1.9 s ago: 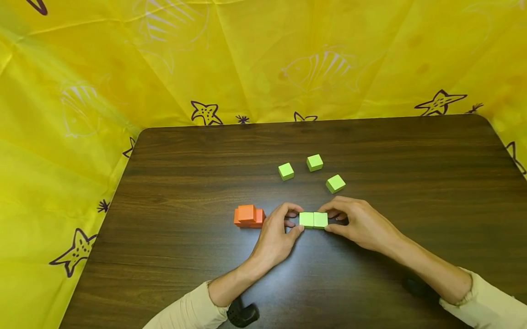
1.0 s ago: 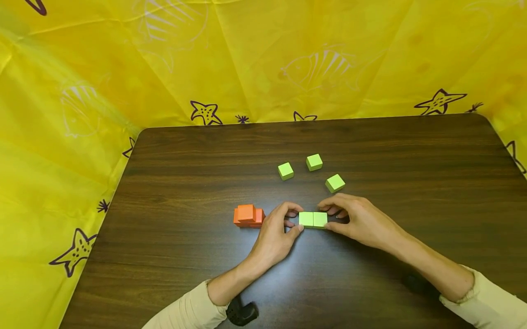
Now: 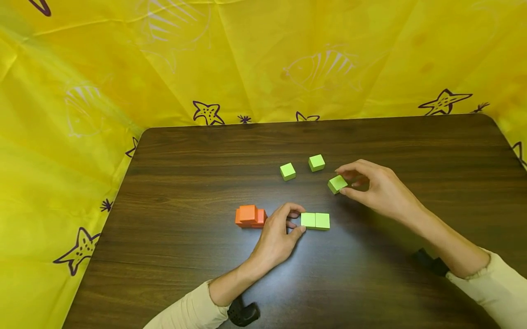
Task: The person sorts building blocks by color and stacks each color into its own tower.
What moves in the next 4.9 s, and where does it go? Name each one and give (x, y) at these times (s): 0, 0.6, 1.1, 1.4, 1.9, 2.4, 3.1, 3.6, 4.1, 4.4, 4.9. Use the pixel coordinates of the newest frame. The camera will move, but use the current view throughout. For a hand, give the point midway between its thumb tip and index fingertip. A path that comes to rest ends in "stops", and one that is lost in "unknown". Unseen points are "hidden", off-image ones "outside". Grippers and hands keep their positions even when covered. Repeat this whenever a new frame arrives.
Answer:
lime green cube block: (337, 185) (337, 185) (337, 184) (337, 184) (337, 183) (340, 180) (339, 187) (334, 193) (325, 204) (320, 210) (312, 215)
right hand: (339, 184) (337, 181) (336, 184) (336, 185) (336, 184) (339, 181) (337, 187) (334, 194) (325, 206) (320, 212) (312, 217)

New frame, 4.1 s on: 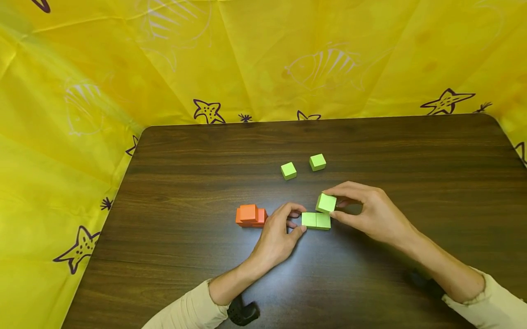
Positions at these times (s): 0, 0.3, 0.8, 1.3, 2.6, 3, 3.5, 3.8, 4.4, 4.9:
lime green cube block: (326, 204) (321, 210) (314, 215) (312, 216) stops
right hand: (327, 206) (321, 212) (313, 217) (312, 219) (309, 218) (316, 199) (325, 177) (326, 168) (325, 159) (322, 158)

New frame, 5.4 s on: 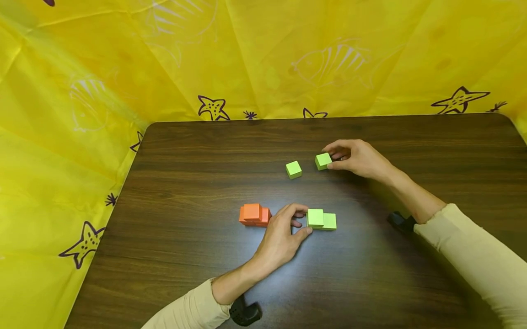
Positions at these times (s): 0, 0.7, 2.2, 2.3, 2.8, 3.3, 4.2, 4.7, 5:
lime green cube block: (323, 161) (324, 162) (334, 173) (335, 175) (334, 190) (337, 199) (334, 215) (332, 218) (331, 219)
right hand: (325, 159) (324, 162) (336, 173) (336, 175) (337, 191) (339, 200) (336, 219) (334, 222) (334, 223)

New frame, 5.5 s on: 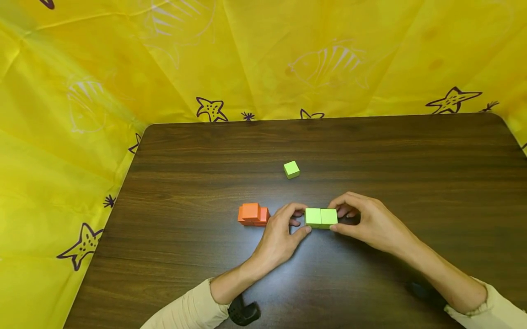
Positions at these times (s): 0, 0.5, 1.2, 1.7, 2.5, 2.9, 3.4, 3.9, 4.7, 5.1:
right hand: (330, 222) (327, 221) (326, 196) (323, 179) (308, 167) (299, 165) (294, 163) (290, 165) stops

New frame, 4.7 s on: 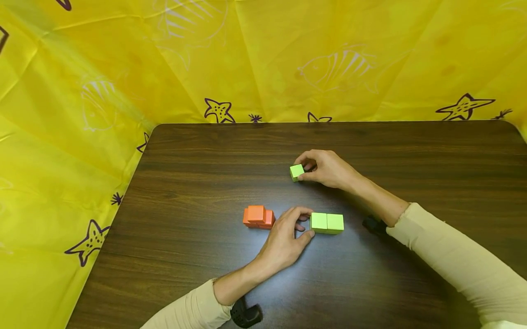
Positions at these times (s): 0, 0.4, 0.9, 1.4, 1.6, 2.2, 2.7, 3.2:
lime green cube block: (297, 173) (299, 172) (307, 172) (315, 175) (319, 177) (327, 190) (329, 205) (331, 214)
right hand: (295, 172) (296, 172) (306, 172) (315, 174) (318, 177) (327, 192) (328, 209) (328, 218)

